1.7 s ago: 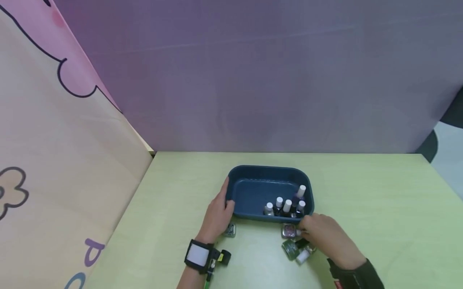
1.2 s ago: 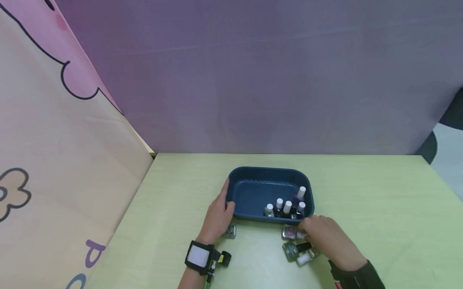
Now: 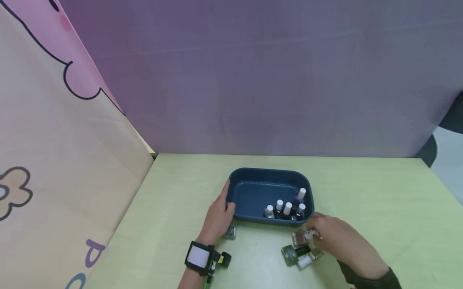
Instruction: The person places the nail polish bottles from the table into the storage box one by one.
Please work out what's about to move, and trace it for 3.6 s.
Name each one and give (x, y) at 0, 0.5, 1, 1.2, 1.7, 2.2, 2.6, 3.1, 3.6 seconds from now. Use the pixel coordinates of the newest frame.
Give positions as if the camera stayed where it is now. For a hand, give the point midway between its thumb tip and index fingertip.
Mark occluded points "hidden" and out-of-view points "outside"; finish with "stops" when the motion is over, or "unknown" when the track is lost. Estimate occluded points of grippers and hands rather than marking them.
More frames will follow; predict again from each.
pink nail polish bottle with white cap: hidden (304, 237) (303, 236) (303, 236) (299, 233) (301, 232) (304, 230) (306, 228) (304, 224)

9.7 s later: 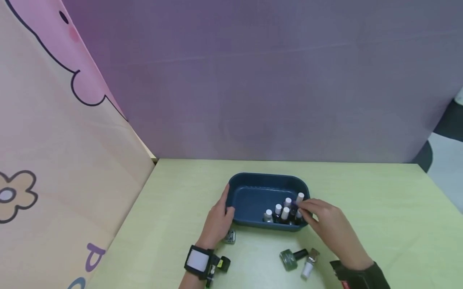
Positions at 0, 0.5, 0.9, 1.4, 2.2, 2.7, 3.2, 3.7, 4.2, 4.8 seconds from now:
green nail polish bottle with black cap: (291, 258) (291, 258) (291, 258) (291, 258) (290, 259) (291, 259) (289, 254) (290, 254) (291, 252) (287, 246)
right hand: (299, 210) (298, 224) (298, 228) (297, 241) (299, 258) (297, 258) (298, 257) (298, 256) (297, 252) (292, 243)

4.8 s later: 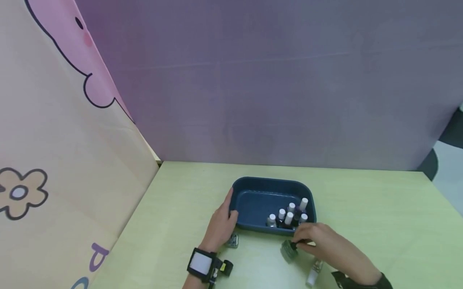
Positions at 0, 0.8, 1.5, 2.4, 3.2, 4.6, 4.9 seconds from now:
green nail polish bottle with black cap: (291, 250) (291, 241) (290, 239) (282, 228) (285, 206) stops
right hand: (296, 248) (296, 239) (296, 237) (289, 226) (292, 205) (289, 203) (287, 205)

